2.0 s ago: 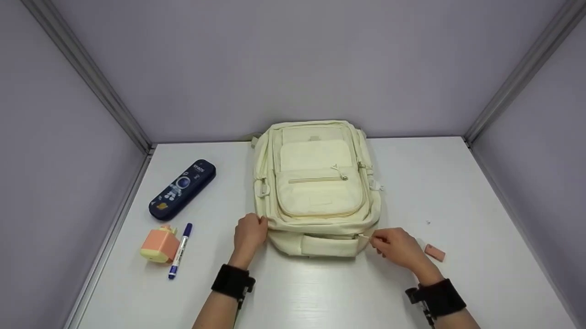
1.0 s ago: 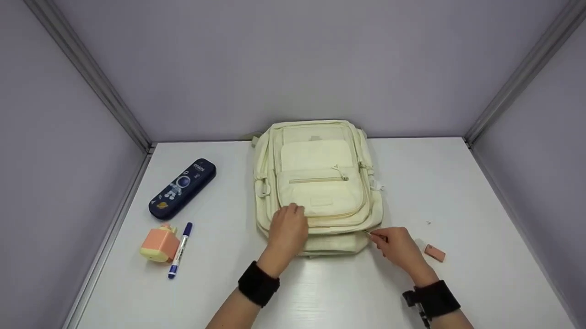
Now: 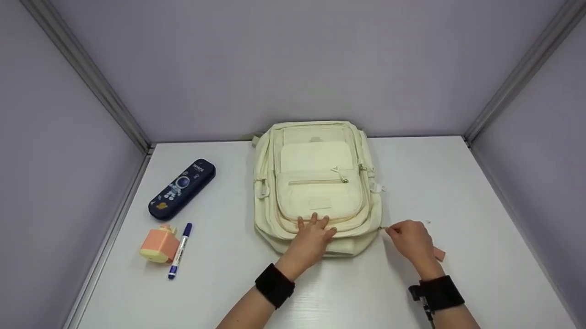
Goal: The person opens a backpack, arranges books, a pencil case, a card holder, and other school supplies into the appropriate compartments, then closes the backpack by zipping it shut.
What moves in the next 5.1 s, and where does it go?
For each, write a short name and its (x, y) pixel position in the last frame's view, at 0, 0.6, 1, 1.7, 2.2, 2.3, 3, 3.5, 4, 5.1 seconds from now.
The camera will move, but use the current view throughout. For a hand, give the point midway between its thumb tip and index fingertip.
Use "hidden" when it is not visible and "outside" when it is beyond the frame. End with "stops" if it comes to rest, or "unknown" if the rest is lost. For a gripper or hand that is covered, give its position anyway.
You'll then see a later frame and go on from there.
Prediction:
left hand: (335, 233) (334, 233) (333, 239) (332, 248) (332, 249) (332, 249) (325, 233) (331, 237) (328, 227) (329, 226)
right hand: (386, 228) (386, 210) (385, 204) (385, 194) (383, 192) (383, 192) (368, 174) (366, 175) (364, 173) (366, 185)

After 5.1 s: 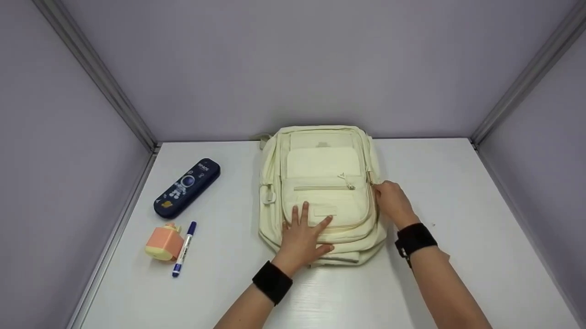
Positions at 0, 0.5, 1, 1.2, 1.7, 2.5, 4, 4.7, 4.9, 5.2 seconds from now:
right hand: (372, 188) (374, 205) (378, 223) (378, 232) (368, 245) (335, 250) (336, 231) (337, 238) stops

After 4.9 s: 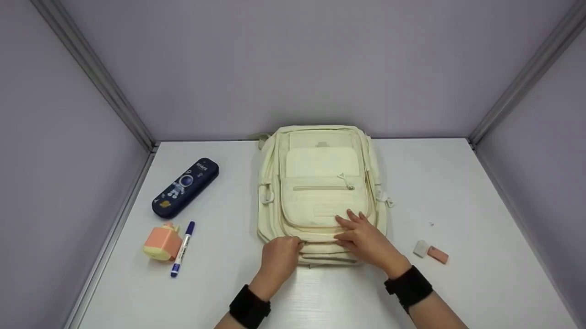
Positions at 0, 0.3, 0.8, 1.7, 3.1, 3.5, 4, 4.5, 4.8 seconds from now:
left hand: (303, 243) (286, 240) (274, 223) (273, 188) (274, 179) (300, 193) (309, 219) (303, 202) (304, 190)
right hand: (336, 239) (337, 240) (338, 241) (339, 240) (338, 235) (337, 223) (338, 218) (342, 210) (355, 201)

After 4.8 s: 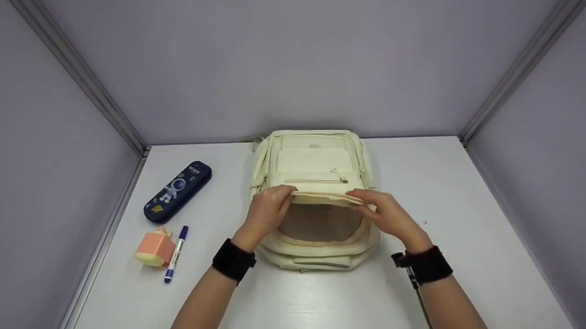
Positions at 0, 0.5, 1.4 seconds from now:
left hand: (297, 192) (291, 189) (180, 209)
right hand: (349, 202) (352, 180) (352, 157)

